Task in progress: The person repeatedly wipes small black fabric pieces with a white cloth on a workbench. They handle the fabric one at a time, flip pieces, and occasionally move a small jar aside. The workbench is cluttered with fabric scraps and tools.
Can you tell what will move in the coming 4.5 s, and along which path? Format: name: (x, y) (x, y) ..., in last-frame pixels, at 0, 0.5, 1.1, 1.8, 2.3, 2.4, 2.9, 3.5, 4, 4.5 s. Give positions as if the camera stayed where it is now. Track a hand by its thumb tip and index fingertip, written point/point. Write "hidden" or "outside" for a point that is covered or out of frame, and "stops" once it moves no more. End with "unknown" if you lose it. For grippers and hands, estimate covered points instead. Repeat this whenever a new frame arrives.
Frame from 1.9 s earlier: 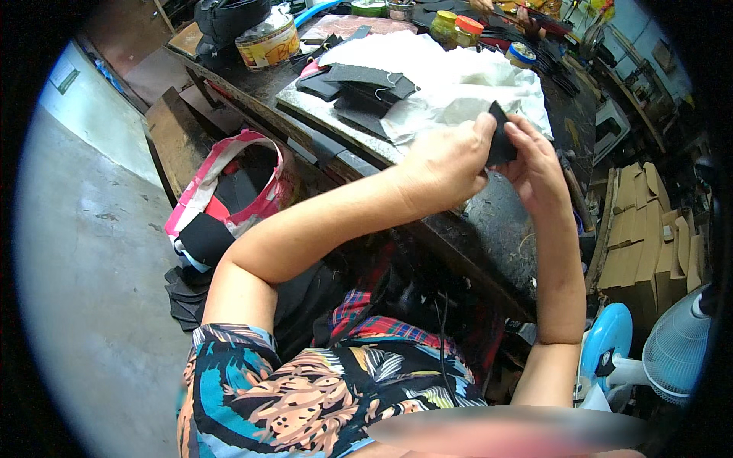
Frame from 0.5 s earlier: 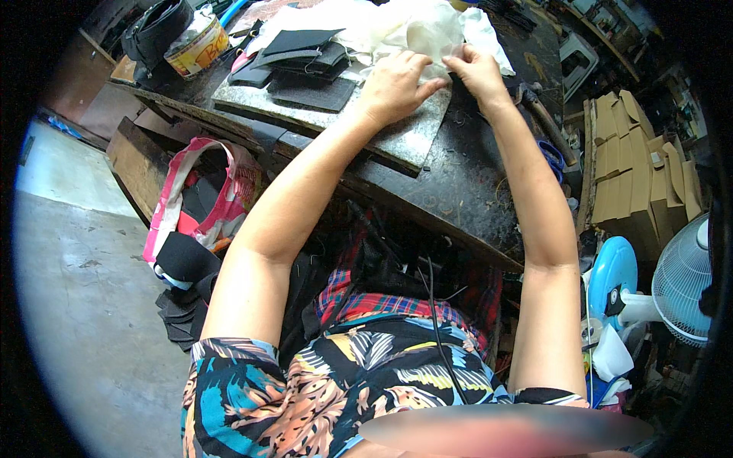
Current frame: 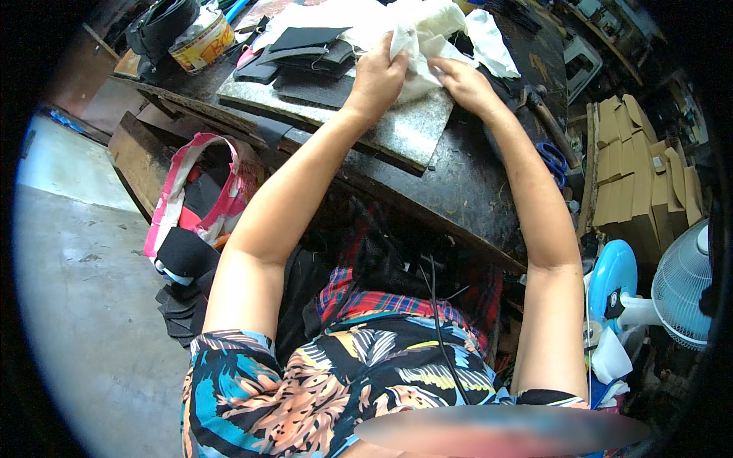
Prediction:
white cloth sheet: (412, 57) (370, 56) (396, 92) (386, 96) (388, 85) (390, 84) (426, 98) (432, 99) (392, 108) (384, 98)
left hand: (404, 49)/(403, 36) outside (364, 53)/(374, 59) (347, 64)/(351, 65) (326, 52)/(332, 54) (327, 58)/(332, 63) (421, 118)/(420, 105) (403, 80)/(417, 36) (326, 106)/(330, 68) (391, 116)/(414, 90)
right hand: (440, 76)/(429, 59) (435, 74)/(426, 56) (456, 94)/(447, 87) (442, 102)/(446, 90) (473, 92)/(478, 94) (470, 96)/(475, 98) (469, 88)/(468, 84) (470, 102)/(432, 100) (448, 114)/(445, 85) (437, 86)/(428, 63)

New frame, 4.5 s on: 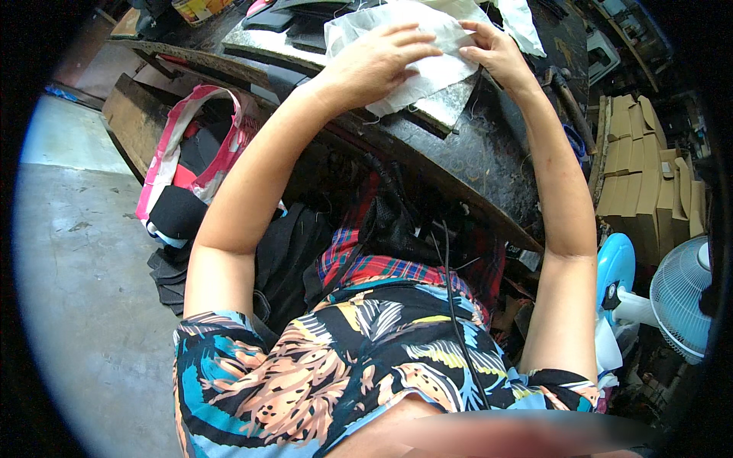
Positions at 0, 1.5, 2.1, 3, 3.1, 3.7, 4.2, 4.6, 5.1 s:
white cloth sheet: (407, 55) (418, 69) (412, 72) (422, 67) (422, 68) (418, 77) stops
black fabric piece: hidden hidden (495, 50) (498, 61) (499, 61) (498, 71) (498, 70) (544, 54) (524, 66)
left hand: (415, 73)/(442, 50) (442, 98)/(449, 56) (436, 79)/(439, 49) (447, 107)/(452, 38) unknown
right hand: (462, 50)/(454, 27) (472, 52)/(477, 49) (488, 56)/(492, 46) (490, 85)/(490, 70) (494, 73)/(502, 48) (531, 58)/(526, 35) (496, 78)/(502, 45) (562, 54)/(562, 47) (573, 58)/(521, 58)

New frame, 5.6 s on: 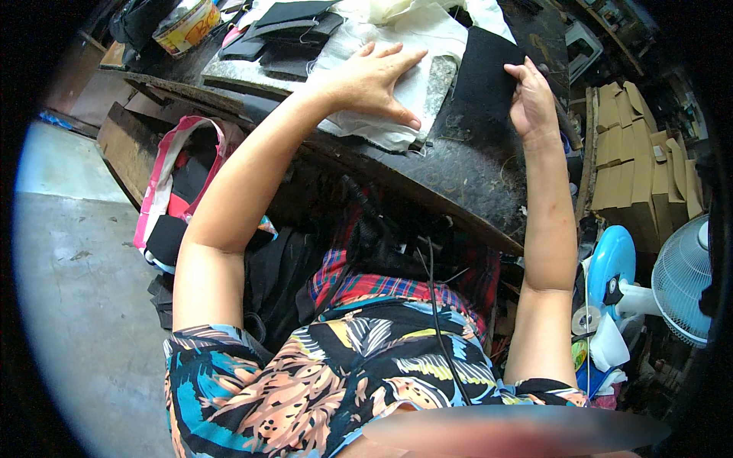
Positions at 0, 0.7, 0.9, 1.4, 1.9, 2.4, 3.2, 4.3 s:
white cloth sheet: (389, 92) (389, 92) (389, 92) (389, 92) (389, 92) (389, 92) (386, 127) (384, 24)
black fabric piece: (489, 71) (452, 93) (452, 90) (447, 96) (446, 100) (445, 101) (428, 27) (423, 80)
left hand: (409, 124)/(423, 51) (413, 126)/(422, 42) (414, 127)/(423, 43) (425, 117)/(433, 63) (424, 124)/(425, 62) (406, 141)/(424, 86) (386, 41)/(408, 19) (375, 64)/(404, 52)
right hand: (507, 56)/(505, 46) (461, 79)/(469, 77) (461, 77)/(466, 69) (455, 83)/(461, 75) (453, 87)/(448, 62) (455, 88)/(446, 71) (459, 96)/(457, 94) (510, 56)/(513, 46)

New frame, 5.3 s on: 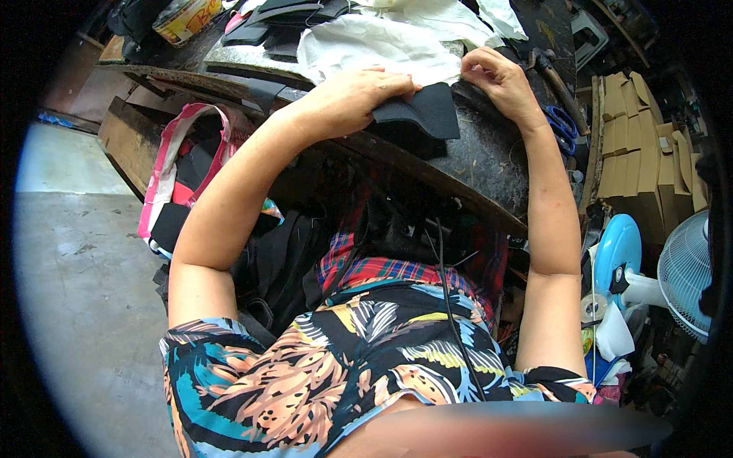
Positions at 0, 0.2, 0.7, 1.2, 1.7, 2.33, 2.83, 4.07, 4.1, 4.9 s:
white cloth sheet: (378, 52) (384, 51) (375, 54) (397, 45) (410, 40) outside outside stops
black fabric piece: (421, 112) (425, 112) (421, 120) (419, 99) outside outside (294, 5) (285, 4) stops
white cloth sheet: (460, 25) (460, 25) (460, 25) (460, 25) (460, 25) (460, 25) (460, 25) (430, 49) (432, 46) (421, 76)
crumpled white cloth: hidden hidden hidden hidden hidden hidden outside (567, 31) (545, 20) outside
left hand: (370, 105)/(409, 94) (375, 105)/(414, 89) (375, 113)/(417, 96) (372, 88)/(412, 70) outside outside (326, 2)/outside (397, 78)/(395, 71) (400, 80)/(397, 72) (387, 76)/(409, 35)
right hand: (465, 72)/(464, 68) (474, 72)/(470, 68) (461, 68)/(468, 59) (486, 76)/(491, 49) (448, 1)/outside outside (391, 54)/(378, 39) (569, 37)/(568, 29) (540, 33)/(539, 24) (447, 55)/(442, 32)

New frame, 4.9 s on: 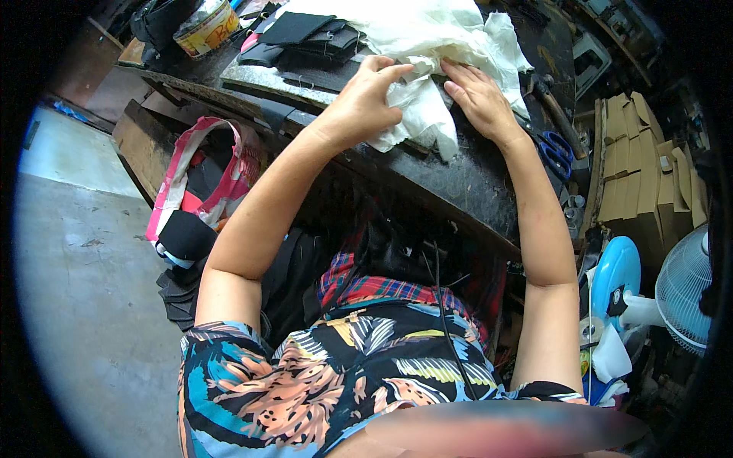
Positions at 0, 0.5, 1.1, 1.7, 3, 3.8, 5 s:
white cloth sheet: (421, 109) (418, 107) (406, 88) (405, 68) (405, 111) stops
black fabric piece: hidden hidden hidden hidden hidden (525, 129) (489, 118)
small white cloth scrap: hidden hidden hidden hidden (513, 53) (512, 84) (539, 117)
left hand: (390, 107)/(412, 67) (403, 79)/(417, 61) (358, 72)/(354, 66) (412, 120)/(417, 86) (429, 108)/(431, 76) (428, 100)/(430, 66) (491, 125)/(491, 116)
right hand: (447, 86)/(444, 62) (470, 63)/(434, 65) (443, 75)/(442, 70) (441, 58)/(449, 51) (529, 61)/(533, 60) (552, 132)/(543, 101) (535, 133)/(539, 119)

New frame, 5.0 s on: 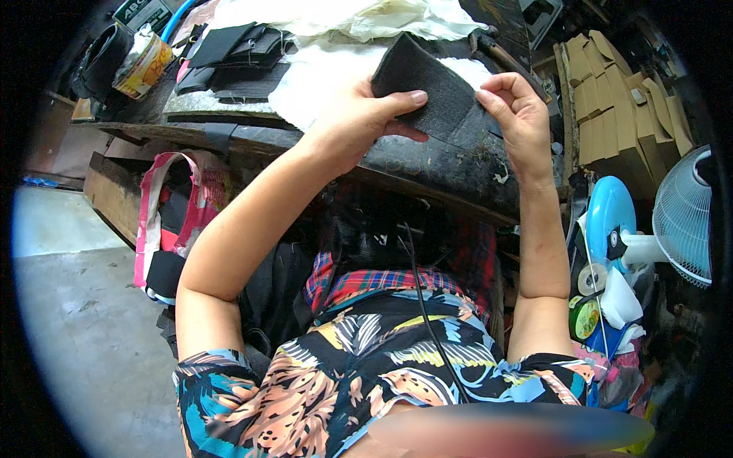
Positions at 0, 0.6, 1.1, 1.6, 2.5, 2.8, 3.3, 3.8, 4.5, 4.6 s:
black fabric piece: (426, 87) (432, 66) (437, 17) (416, 63) (405, 72) (404, 69) (408, 69) (402, 73) stops
left hand: (427, 93)/(428, 83) (411, 79)/(413, 54) (371, 92)/(377, 60) (368, 111)/(356, 38) (369, 115)/(369, 51) (368, 115)/(364, 47) (374, 114)/(354, 46) (372, 114)/(369, 50) stops
right hand: (480, 91)/(483, 76) (483, 50)/(434, 58) (459, 12)/outside (419, 56)/(417, 38) (405, 67)/(411, 46) (403, 69)/(409, 47) (412, 64)/(411, 43) (403, 66)/(404, 49) (395, 77)/(401, 38) (395, 76)/(401, 37)

